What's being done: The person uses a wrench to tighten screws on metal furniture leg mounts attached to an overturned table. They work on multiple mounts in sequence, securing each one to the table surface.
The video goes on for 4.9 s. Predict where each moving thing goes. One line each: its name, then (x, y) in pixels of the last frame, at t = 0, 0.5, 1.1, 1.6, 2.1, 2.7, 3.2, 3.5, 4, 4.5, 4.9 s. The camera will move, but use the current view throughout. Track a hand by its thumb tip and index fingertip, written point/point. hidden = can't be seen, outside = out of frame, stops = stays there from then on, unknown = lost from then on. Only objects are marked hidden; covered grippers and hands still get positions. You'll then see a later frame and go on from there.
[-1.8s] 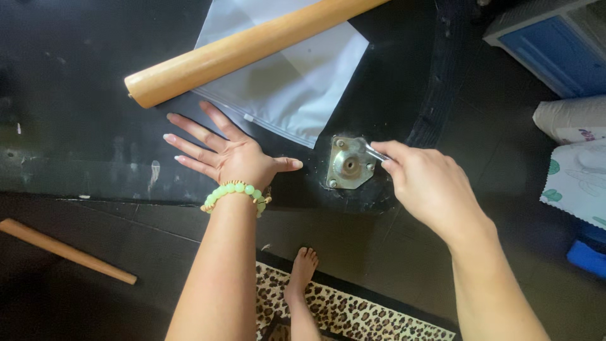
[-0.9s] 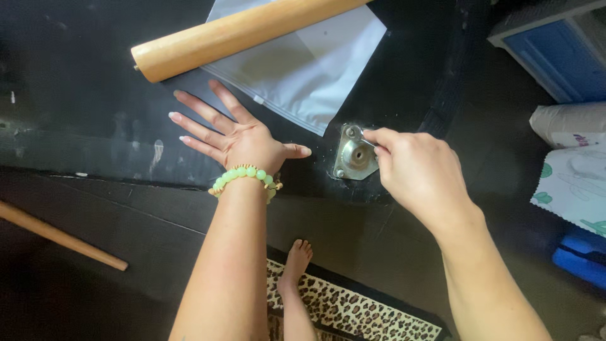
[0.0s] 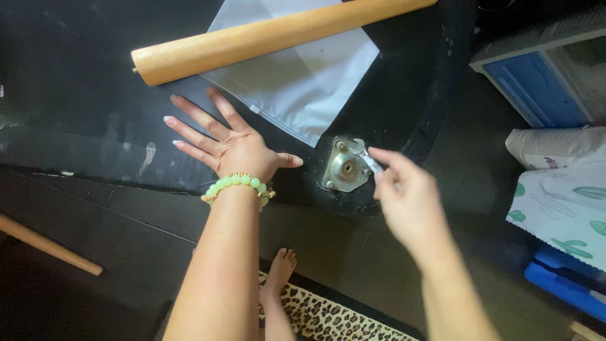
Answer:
shiny chrome double-ended wrench: (377, 168) (389, 188) (390, 189) (429, 170) (419, 194) (397, 193) (371, 211) (343, 206) (338, 205) (343, 193) (394, 167)
right hand: (379, 177)/(372, 155) (394, 198)/(391, 182) (392, 193)/(385, 178) (428, 179)/(426, 172) (405, 186)/(422, 185) (387, 184)/(402, 193) (375, 226)/(375, 204) (346, 214)/(344, 200) (342, 211)/(341, 199) (343, 204)/(337, 194) (371, 166)/(366, 152)

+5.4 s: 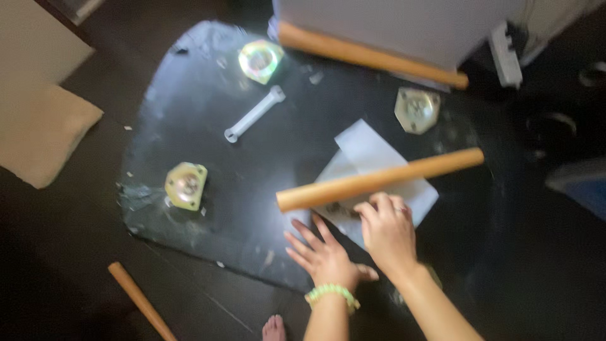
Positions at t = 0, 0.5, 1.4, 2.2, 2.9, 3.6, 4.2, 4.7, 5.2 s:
shiny chrome double-ended wrench: (358, 212) (333, 210) stops
matte silver open-ended wrench: (255, 114) (247, 111) (437, 322) (423, 314) (427, 309) (416, 299) (414, 283) (400, 281) (403, 293)
left hand: (378, 275)/(309, 217) (326, 252)/(292, 232) (356, 275)/(297, 215) (361, 268)/(293, 218) (363, 262)/(293, 215) (364, 259)/(294, 215) stops
right hand: (363, 216)/(357, 205) (225, 131)/(235, 126) (430, 336)/(439, 312) (417, 326)/(421, 304) (429, 318)/(423, 299) (421, 311)/(416, 296) (424, 298)/(421, 297) (407, 310)/(406, 296) (410, 307)/(413, 294)

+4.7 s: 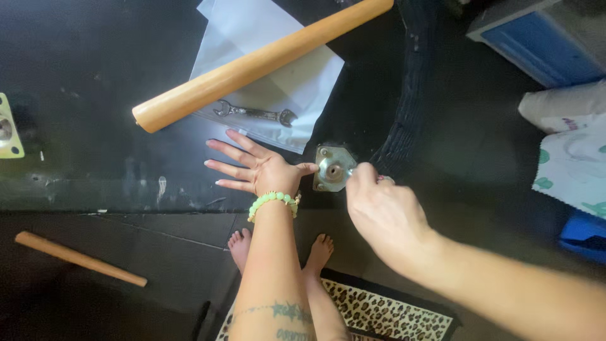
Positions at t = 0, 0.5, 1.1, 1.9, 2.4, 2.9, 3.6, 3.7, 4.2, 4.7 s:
matte silver open-ended wrench: (360, 175) (366, 187) (365, 186) (381, 186) (375, 177) (367, 187) (358, 183) (359, 184) (364, 182) (357, 185)
right hand: (372, 203)/(369, 189) (375, 198)/(376, 185) (396, 228)/(369, 189) (391, 198)/(388, 190) (392, 184)/(389, 181) (384, 204)/(375, 190) (377, 206)/(375, 202) (378, 204)/(376, 200) (384, 200)/(379, 194) (371, 210)/(367, 194)

